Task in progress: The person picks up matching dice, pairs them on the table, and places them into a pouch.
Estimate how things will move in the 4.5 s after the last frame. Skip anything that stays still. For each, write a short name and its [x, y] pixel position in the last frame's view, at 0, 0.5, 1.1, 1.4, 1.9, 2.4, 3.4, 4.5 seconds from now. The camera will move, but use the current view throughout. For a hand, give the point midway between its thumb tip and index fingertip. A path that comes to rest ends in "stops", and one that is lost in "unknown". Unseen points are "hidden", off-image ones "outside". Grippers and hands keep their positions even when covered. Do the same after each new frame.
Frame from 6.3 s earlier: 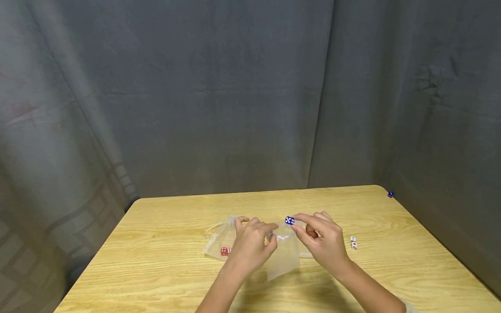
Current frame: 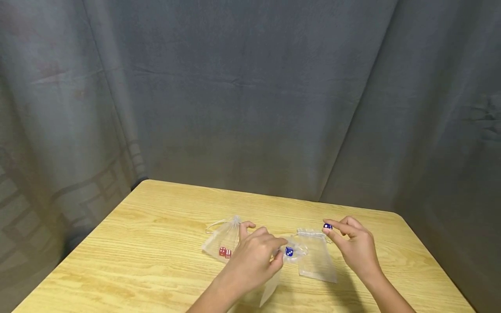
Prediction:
blue die: hidden [288, 254] [291, 254] [287, 266] [280, 285] [280, 282] [293, 282] [299, 271]
blue die: hidden [314, 237] [297, 245] [292, 258] [283, 280] [283, 277] [296, 277] [301, 266]
sheer white drawstring pouch: hidden [275, 278] [278, 279] [276, 281] [277, 277] [279, 272] [283, 263] [289, 252]

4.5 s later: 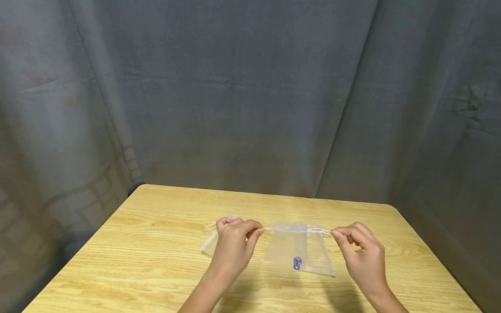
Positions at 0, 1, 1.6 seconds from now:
blue die: [297, 265] [285, 266] [281, 267]
blue die: [298, 260] [285, 261] [276, 265]
sheer white drawstring pouch: [287, 247] [278, 252] [272, 251]
left hand: [266, 235] [244, 238] [238, 241]
right hand: [337, 236] [340, 241] [320, 236]

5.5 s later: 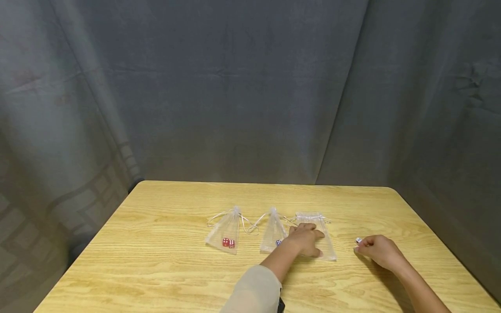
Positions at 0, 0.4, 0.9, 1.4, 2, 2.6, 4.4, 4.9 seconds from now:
white die: [358, 247] [357, 245] [351, 245] [325, 267] [313, 287] stops
right hand: [364, 254] [362, 249] [354, 248] [327, 270] [317, 295] [326, 281] [365, 241] [364, 244]

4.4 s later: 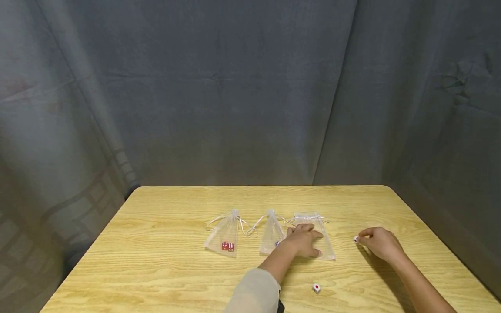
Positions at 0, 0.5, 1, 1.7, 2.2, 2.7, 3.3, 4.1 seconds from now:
white die: [356, 239] [356, 238] [356, 239] [353, 234] [352, 233] [349, 241] [331, 260] [326, 288]
right hand: [363, 240] [363, 242] [363, 243] [361, 238] [359, 237] [353, 245] [335, 267] [331, 298]

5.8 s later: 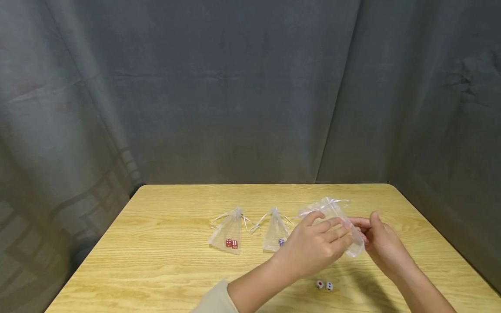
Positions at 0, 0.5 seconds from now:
sheer white drawstring pouch: [335, 223] [325, 239]
left hand: [355, 243] [344, 265]
right hand: [360, 220] [342, 238]

